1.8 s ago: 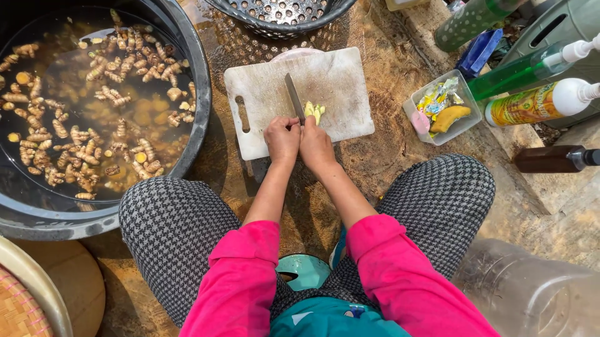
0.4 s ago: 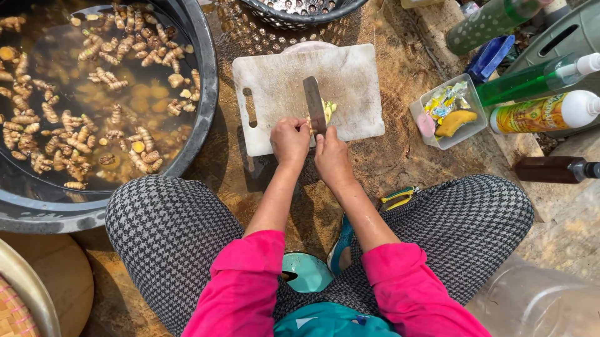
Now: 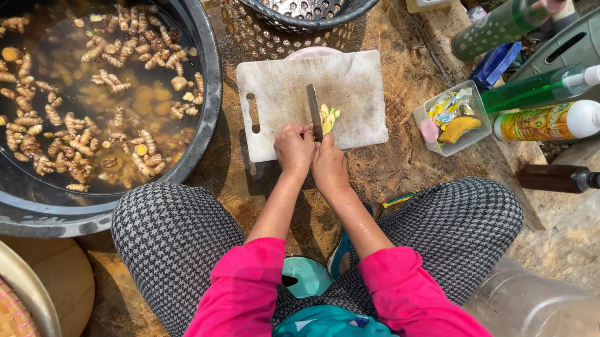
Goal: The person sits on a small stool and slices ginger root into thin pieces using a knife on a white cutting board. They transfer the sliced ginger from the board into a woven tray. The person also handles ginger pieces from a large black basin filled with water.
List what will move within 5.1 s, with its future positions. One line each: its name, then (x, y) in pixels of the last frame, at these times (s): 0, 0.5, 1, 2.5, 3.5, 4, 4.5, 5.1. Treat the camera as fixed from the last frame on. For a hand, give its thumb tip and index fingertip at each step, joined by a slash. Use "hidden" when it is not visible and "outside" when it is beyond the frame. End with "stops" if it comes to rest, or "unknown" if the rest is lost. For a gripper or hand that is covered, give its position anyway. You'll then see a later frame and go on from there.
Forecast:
cleaver knife with wooden handle: (316, 120) (314, 122) (318, 118) (311, 116) (315, 118) (311, 115) (308, 110) (315, 117)

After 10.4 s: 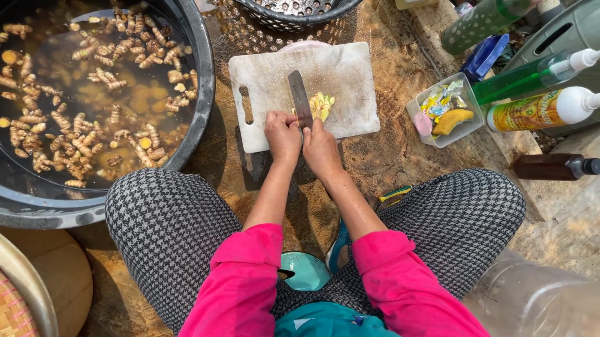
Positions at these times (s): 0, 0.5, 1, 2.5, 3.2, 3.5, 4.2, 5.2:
cleaver knife with wooden handle: (302, 107) (300, 106) (298, 100) (323, 103) (339, 119) (313, 125) (260, 78) outside
bunch of yellow ginger slices: (322, 105) (322, 105) (322, 105) (322, 105) (313, 108) (306, 105) (223, 47) outside
left hand: (293, 123)/(293, 122) (292, 124)/(294, 125) (293, 123)/(293, 123) (291, 88)/(304, 84) (295, 126)/(289, 96) (299, 122)/(295, 99) (217, 80)/(190, 44) outside
right hand: (304, 128)/(312, 129) (302, 127)/(309, 130) (300, 121)/(307, 123) (329, 108)/(328, 113) (345, 123)/(347, 125) (320, 128)/(322, 130) (258, 83)/(261, 88) outside

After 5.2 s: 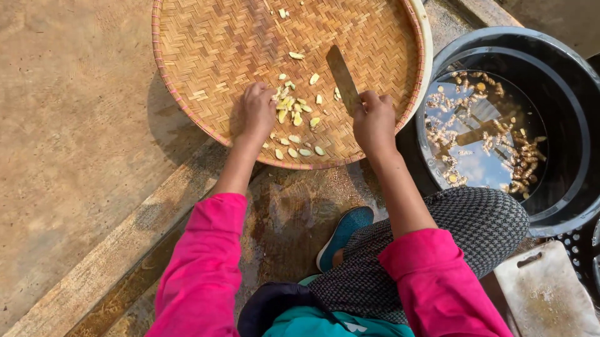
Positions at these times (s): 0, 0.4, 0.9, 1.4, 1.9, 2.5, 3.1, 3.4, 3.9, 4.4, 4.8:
cleaver knife with wooden handle: (350, 94) (384, 98) (387, 94) (384, 98) (389, 97) (390, 101) (391, 102) (390, 99) (392, 101) (393, 102) (401, 105)
bunch of yellow ginger slices: (290, 103) (285, 95) (282, 88) (281, 95) (281, 92) (287, 94) (274, 91) (272, 88) (275, 91) (266, 87) (260, 86)
left hand: (275, 106)/(277, 94) (260, 95)/(260, 67) (237, 77)/(241, 57) (239, 73)/(245, 69) (262, 65)/(259, 59) (285, 73)/(292, 68) (224, 77)/(225, 55) (213, 64)/(216, 49) (260, 79)/(271, 73) (258, 102)/(272, 93) (294, 115)/(298, 99)
right hand: (356, 104)/(359, 98) (387, 110)/(388, 108) (394, 105)/(395, 105) (392, 108)/(392, 108) (397, 108)/(397, 109) (396, 112)/(397, 111) (399, 111)/(399, 111) (398, 113)/(398, 112) (400, 111)/(400, 112) (402, 114)/(402, 114) (407, 117)/(407, 116)

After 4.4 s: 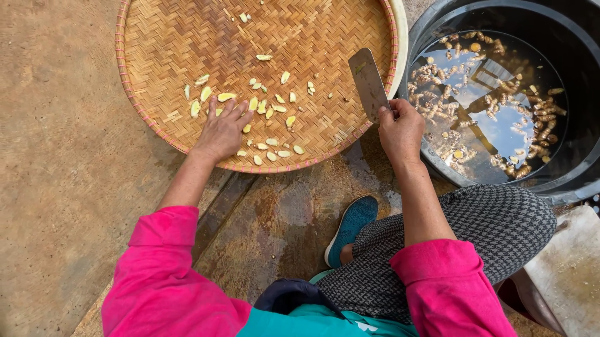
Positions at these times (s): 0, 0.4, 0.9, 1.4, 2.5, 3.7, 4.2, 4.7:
cleaver knife with wooden handle: (373, 97) (381, 99) (472, 105) outside outside (567, 276) (575, 280) (578, 283)
bunch of yellow ginger slices: (257, 106) (250, 106) (230, 117) (244, 92) stops
small cut ginger chunk: hidden hidden hidden hidden hidden (579, 248) (566, 254) (566, 254)
small pale ginger piece: hidden hidden hidden hidden hidden (555, 235) (564, 237) (573, 238)
left hand: (242, 127)/(254, 114) (278, 132)/(280, 114) (298, 133)/(300, 127) (539, 96)/(536, 94) (477, 131)/(491, 121) (561, 237)/(563, 239) (564, 223)/(576, 222) (576, 236)/(582, 227)
right hand: (385, 108)/(386, 108) (390, 110)/(392, 109) (490, 115)/(488, 108) outside outside (577, 282)/(575, 282) (579, 284)/(582, 288) (586, 289)/(584, 289)

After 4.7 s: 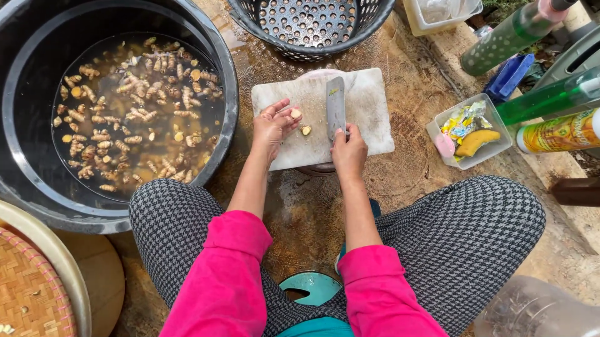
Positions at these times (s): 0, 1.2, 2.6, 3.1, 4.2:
cleaver knife with wooden handle: (337, 126) (342, 110) stops
small cut ginger chunk: (306, 130) (306, 130) (295, 123) (317, 113) (283, 112)
left hand: (291, 114)/(289, 100) (275, 125)/(279, 120) (189, 135)/(189, 127) (207, 128)/(208, 122) (200, 126)/(205, 122)
right hand: (339, 130)/(341, 128) (305, 106)/(306, 109) (297, 117)/(293, 115) (314, 115)/(319, 109) (284, 110)/(281, 104)

